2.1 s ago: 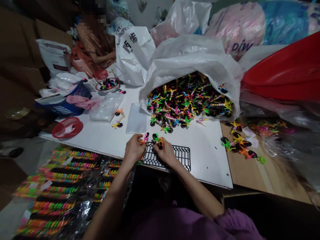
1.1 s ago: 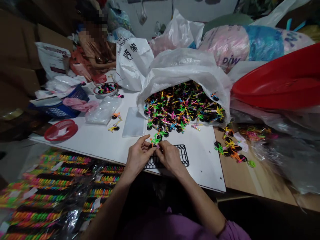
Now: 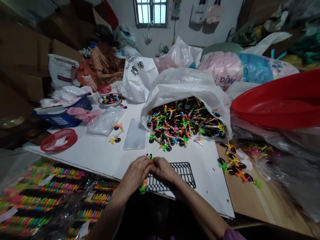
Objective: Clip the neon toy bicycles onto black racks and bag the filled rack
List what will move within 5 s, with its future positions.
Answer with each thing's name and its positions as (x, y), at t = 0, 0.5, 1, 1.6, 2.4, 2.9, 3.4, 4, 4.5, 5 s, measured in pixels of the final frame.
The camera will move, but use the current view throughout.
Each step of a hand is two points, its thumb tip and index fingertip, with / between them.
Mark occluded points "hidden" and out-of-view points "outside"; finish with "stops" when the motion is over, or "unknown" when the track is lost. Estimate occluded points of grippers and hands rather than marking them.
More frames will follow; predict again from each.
black plastic lattice rack: (169, 177) (173, 175) (171, 166) (172, 162) (168, 169) (165, 173) (175, 171) (176, 166) (177, 167) (180, 166)
green toy bicycle: (150, 158) (150, 162) (147, 152) (149, 151) hidden hidden hidden hidden hidden hidden
orange and green toy bicycle: (143, 185) (147, 187) (146, 175) hidden hidden hidden hidden hidden hidden hidden
green and pink toy bicycle: (164, 145) (160, 138) (164, 164) (156, 173) (150, 177) (149, 177) (156, 180) (156, 179) (156, 180) (158, 179)
yellow toy bicycle: hidden hidden hidden hidden (152, 129) (163, 139) (165, 147) (162, 156) (155, 155) (152, 155)
left hand: (150, 165)/(154, 165) (150, 169)/(154, 166) (149, 155)/(151, 153) (148, 158)/(150, 152) (149, 163)/(154, 164) (151, 163)/(154, 164) (154, 160)/(154, 160) (153, 159)/(155, 159) (157, 161)/(159, 158) (155, 163)/(157, 160)
right hand: (152, 166)/(151, 166) (160, 144)/(160, 144) (158, 165)/(158, 165) (159, 181)/(154, 177) (156, 137)/(151, 138) (168, 141)/(167, 140) (170, 149)/(171, 150) (161, 163)/(159, 159) (158, 165)/(153, 159) (158, 165)/(154, 162)

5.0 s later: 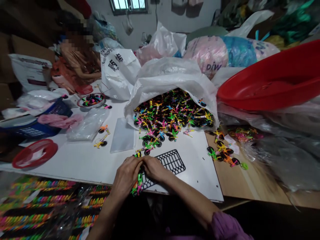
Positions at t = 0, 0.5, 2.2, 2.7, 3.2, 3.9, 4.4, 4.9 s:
black plastic lattice rack: (162, 166) (157, 167) hidden hidden (171, 171) (176, 170) (177, 167) (177, 164)
blue toy bicycle: (161, 135) (169, 140) hidden hidden (161, 176) hidden hidden hidden
green and yellow toy bicycle: (214, 153) (214, 153) (214, 153) (212, 148) (188, 147) (159, 157) hidden hidden
yellow toy bicycle: (223, 148) (223, 148) (223, 148) hidden hidden hidden hidden (192, 143)
right hand: (146, 165)/(142, 162) (168, 149)/(164, 148) (197, 164)/(193, 160) (221, 148)/(215, 146) (194, 154)/(192, 152) (162, 166)/(158, 162) unknown

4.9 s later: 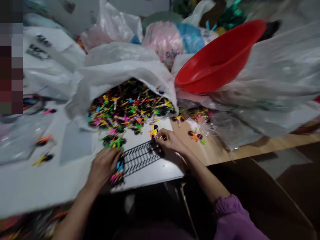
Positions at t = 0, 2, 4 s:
orange toy bicycle: (195, 136) (166, 134) hidden
yellow toy bicycle: (179, 119) (179, 119) (169, 133)
right hand: (158, 140)/(158, 138) (170, 140)/(168, 139) (169, 136)/(173, 136)

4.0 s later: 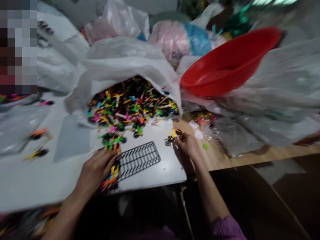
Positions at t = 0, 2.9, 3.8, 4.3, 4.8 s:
black plastic lattice rack: (134, 160) hidden (116, 174) (119, 173) (120, 174)
green toy bicycle: hidden (185, 136) (178, 131) (160, 150) (120, 161)
right hand: (173, 139)/(176, 140) (155, 143)/(152, 143) (179, 134)/(177, 133) (164, 156)/(168, 155) (114, 163)/(115, 163)

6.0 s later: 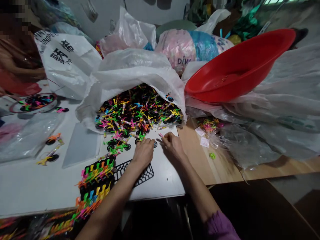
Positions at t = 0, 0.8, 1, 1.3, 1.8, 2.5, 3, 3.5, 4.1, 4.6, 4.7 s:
black plastic lattice rack: (124, 177) (124, 177) (124, 177) (124, 177) (124, 177) (124, 177) (124, 177) (125, 175) (124, 177) (118, 178) (116, 178)
blue toy bicycle: hidden (157, 145) (153, 146) (162, 149) (151, 171) (151, 171) (147, 167) (125, 179) (106, 194) (93, 192) (90, 192)
small pink toy part: (161, 135) (141, 157) (147, 166) (145, 162) (144, 176) hidden hidden hidden hidden hidden hidden
pink and green toy bicycle: hidden hidden hidden hidden hidden hidden hidden hidden (125, 145) (117, 141) (115, 148)
left hand: (150, 148)/(154, 143) (150, 157)/(150, 159) (152, 167)/(149, 162) (147, 163)/(147, 158) (146, 172)/(145, 171) (149, 173)/(149, 170) (145, 172)/(145, 166) (96, 211)/(105, 198) (104, 209)/(112, 199) (93, 206)/(102, 198) (91, 208)/(101, 199)
right hand: (163, 138)/(164, 139) (155, 157)/(152, 153) (159, 146)/(155, 145) (160, 150)/(159, 151) (153, 169)/(155, 171) (152, 168)/(153, 170) (146, 176)/(146, 176) (123, 193)/(118, 193) (120, 192)/(118, 193) (123, 143)/(125, 142) (125, 150)/(128, 149)

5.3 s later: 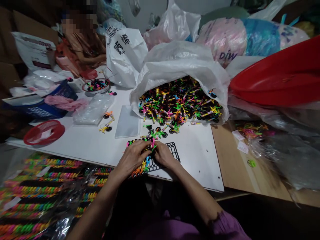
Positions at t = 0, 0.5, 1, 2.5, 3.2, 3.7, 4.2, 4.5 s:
black plastic lattice rack: (154, 158) (156, 161) (157, 163) (152, 151) (153, 157) (157, 155) stops
green toy bicycle: (160, 133) (160, 133) (160, 133) (151, 155) hidden hidden hidden hidden
green toy bicycle with pink trim: hidden hidden hidden (154, 133) (157, 133) (168, 135) (161, 134) (166, 143)
left hand: (151, 149)/(153, 144) (153, 153)/(155, 150) (153, 155)/(155, 153) (153, 164)/(155, 159) (145, 152)/(145, 145) (152, 146)/(152, 144) (159, 140)/(154, 131) (173, 144)/(167, 143)
right hand: (156, 150)/(151, 147) (155, 154)/(153, 152) (158, 145)/(155, 144) (154, 163)/(152, 162) (159, 138)/(158, 139) (168, 138)/(171, 137) (161, 145)/(163, 143) (162, 155)/(166, 153)

